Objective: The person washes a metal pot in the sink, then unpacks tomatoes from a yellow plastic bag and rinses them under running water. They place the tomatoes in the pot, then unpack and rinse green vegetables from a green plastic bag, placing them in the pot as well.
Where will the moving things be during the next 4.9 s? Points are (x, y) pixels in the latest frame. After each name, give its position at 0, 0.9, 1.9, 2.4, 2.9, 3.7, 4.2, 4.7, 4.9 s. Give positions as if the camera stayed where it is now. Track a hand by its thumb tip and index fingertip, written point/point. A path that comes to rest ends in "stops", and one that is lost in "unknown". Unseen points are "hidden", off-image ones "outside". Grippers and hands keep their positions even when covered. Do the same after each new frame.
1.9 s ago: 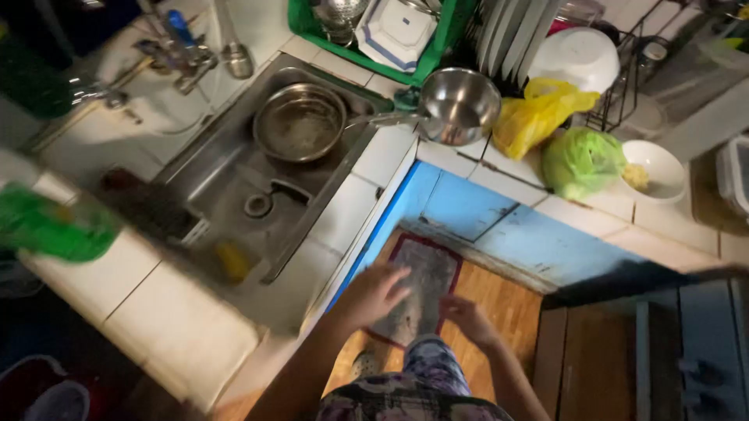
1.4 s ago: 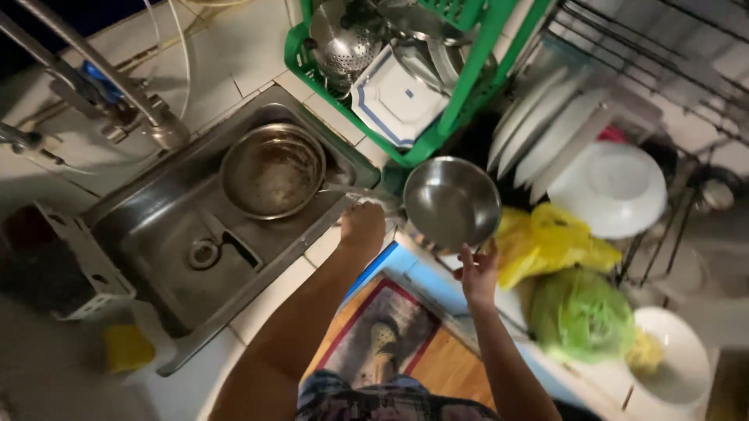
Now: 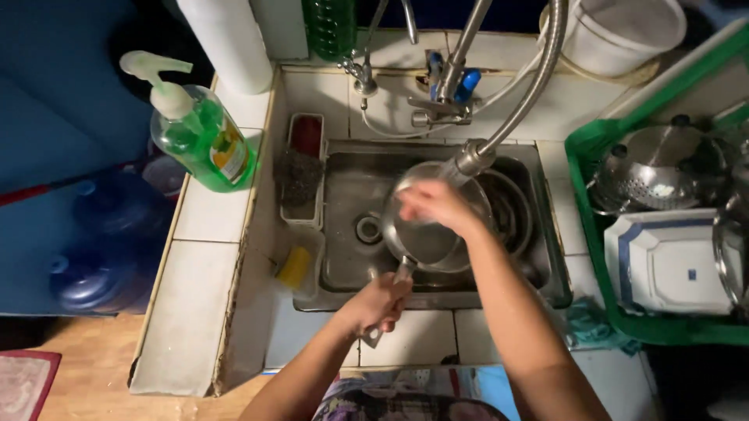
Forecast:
steel saucepan: (431, 222) (463, 225) (411, 240) (427, 254) (568, 331) outside (645, 415) stops
metal faucet lever: (431, 106) (431, 106) (435, 98) (460, 109) hidden hidden hidden hidden hidden
left hand: (412, 284)/(407, 296) (432, 296)/(422, 310) (359, 322)/(367, 280) (368, 333)/(374, 295) (473, 378)/(458, 379) outside outside outside outside
right hand: (403, 193)/(402, 202) (425, 187)/(426, 179) (410, 99)/(432, 59) (505, 242)/(493, 219) outside outside outside outside outside

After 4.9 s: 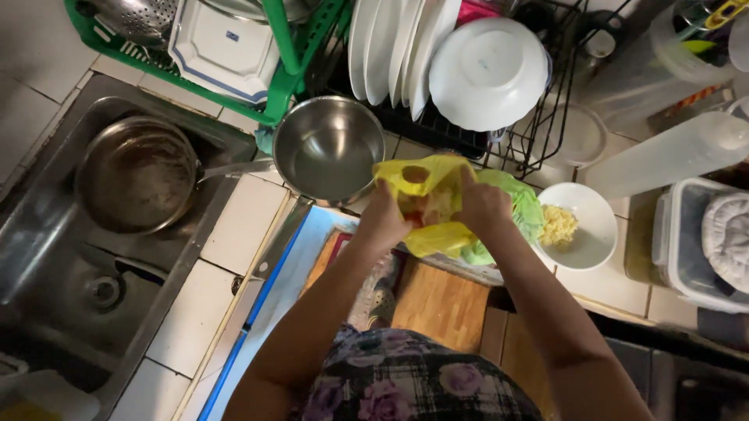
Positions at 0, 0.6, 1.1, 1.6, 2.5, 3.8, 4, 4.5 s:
yellow plastic bag: (428, 203) (435, 203) (448, 192) (423, 206) (429, 213) (448, 212) (447, 208) (435, 202)
clear plastic bag: hidden hidden hidden hidden hidden (429, 212) (431, 195) hidden
left hand: (411, 221)/(381, 179) (452, 212)/(429, 196) (469, 211)/(445, 174) (439, 211)/(413, 192) (413, 216)/(406, 203) (425, 216)/(421, 175) (429, 218)/(427, 171) (424, 216)/(416, 169)
right hand: (448, 224)/(464, 166) (449, 176)/(454, 178) (457, 189)/(453, 181) (409, 224)/(430, 223) (437, 223)/(454, 205) (461, 174)/(446, 163) (439, 203)/(435, 194) (416, 193)/(421, 188)

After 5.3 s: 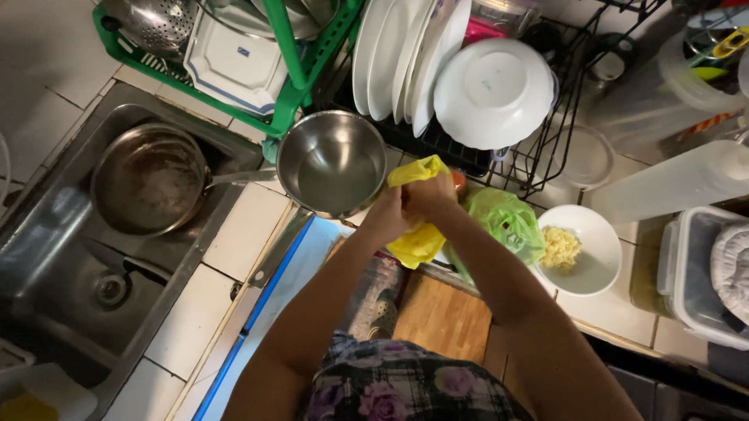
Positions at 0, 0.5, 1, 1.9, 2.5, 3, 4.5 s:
yellow plastic bag: (417, 213) (433, 200) (432, 201) (425, 199) (450, 198) (434, 213) (448, 201)
left hand: (421, 217)/(403, 180) (420, 203)/(423, 170) (422, 219)/(424, 175) (406, 210)/(406, 189) (412, 205)/(429, 184) (414, 231)/(417, 230) (397, 242)/(395, 243)
right hand: (407, 198)/(407, 190) (479, 182)/(477, 172) (422, 198)/(420, 187) (402, 201)/(411, 189) (450, 190)/(462, 169) (450, 224)/(458, 211) (471, 186)/(476, 187)

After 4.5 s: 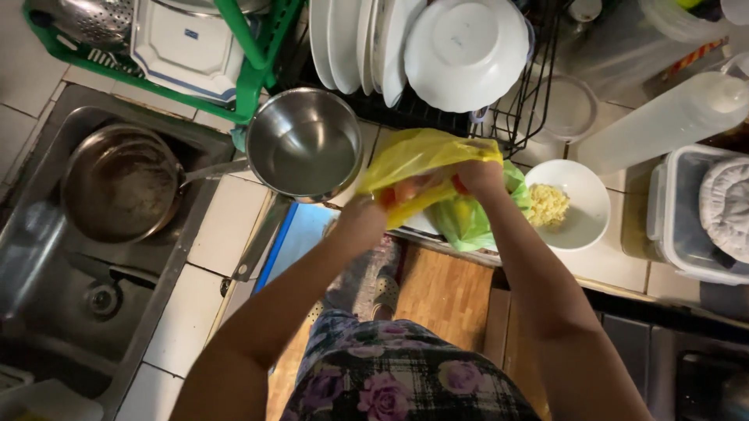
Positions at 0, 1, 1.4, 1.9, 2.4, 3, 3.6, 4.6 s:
yellow plastic bag: (427, 173) (403, 179) (409, 176) (365, 183) stops
red tomato: (461, 184) (446, 227) (497, 181) (101, 246) outside outside outside outside
yellow-red tomato: hidden hidden (500, 149) (63, 225) outside outside hidden hidden
orange tomato: hidden hidden hidden outside outside (20, 235) outside outside
clear plastic bag: (415, 187) (390, 182) (411, 186) (398, 192) stops
left hand: (377, 222)/(375, 224) (409, 215)/(409, 204) (399, 198)/(403, 186) outside outside outside/(20, 213) outside outside
right hand: (446, 156)/(453, 156) (398, 231)/(390, 206) (506, 125)/(494, 122) (115, 188)/(88, 196) outside outside outside outside

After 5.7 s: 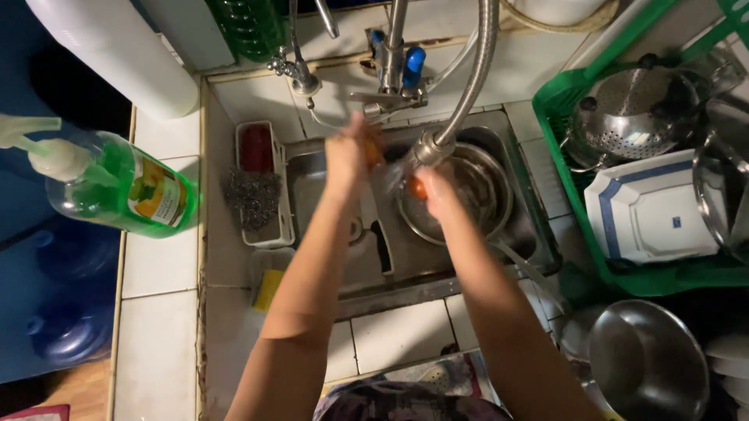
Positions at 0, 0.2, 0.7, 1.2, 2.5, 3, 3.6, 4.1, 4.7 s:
red tomato: (418, 187) (437, 178) (508, 147) hidden (616, 319) stops
yellow-red tomato: hidden hidden (512, 183) hidden (647, 350) stops
orange tomato: (371, 151) (373, 122) (376, 197) (421, 232) (591, 364) stops
metal faucet lever: (372, 98) (378, 92) (396, 83) (396, 83) hidden hidden hidden hidden hidden
left hand: (381, 123)/(389, 128) (365, 83)/(377, 92) (368, 184)/(368, 168) (435, 244)/(435, 238) outside outside outside outside outside
right hand: (409, 171)/(415, 164) (414, 173)/(421, 173) (509, 169)/(512, 159) (498, 244)/(497, 232) outside outside outside outside outside

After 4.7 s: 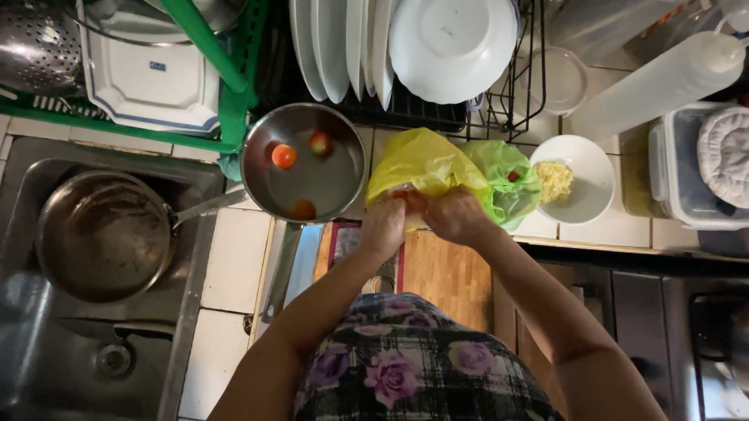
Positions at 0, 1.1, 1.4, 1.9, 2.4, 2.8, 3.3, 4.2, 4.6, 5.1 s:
yellow plastic bag: (426, 172) (434, 176) (422, 179) (439, 166) (419, 176) (407, 185) (391, 206) (376, 208) stops
pale orange tomato: hidden (445, 166) (459, 162) (463, 166) (431, 181) (412, 179) (392, 176) stops
bright orange tomato: hidden (411, 178) (408, 174) (409, 165) (346, 160) (221, 229) outside outside outside outside
clear plastic bag: (407, 199) (420, 188) (423, 184) (435, 173) (407, 174) (384, 192) (356, 216) stops
left hand: (399, 216)/(400, 213) (407, 196)/(400, 183) (395, 192)/(395, 182) (426, 172)/(414, 162) (329, 151)/(363, 162) (189, 209)/(219, 205) outside outside outside outside
right hand: (422, 212)/(426, 207) (442, 164)/(439, 161) (474, 160)/(449, 151) (445, 184)/(457, 152) (417, 194)/(427, 170) (401, 179)/(401, 175) (383, 177)/(381, 183) (435, 157)/(436, 151) (432, 153)/(434, 152) (404, 155)/(403, 168)

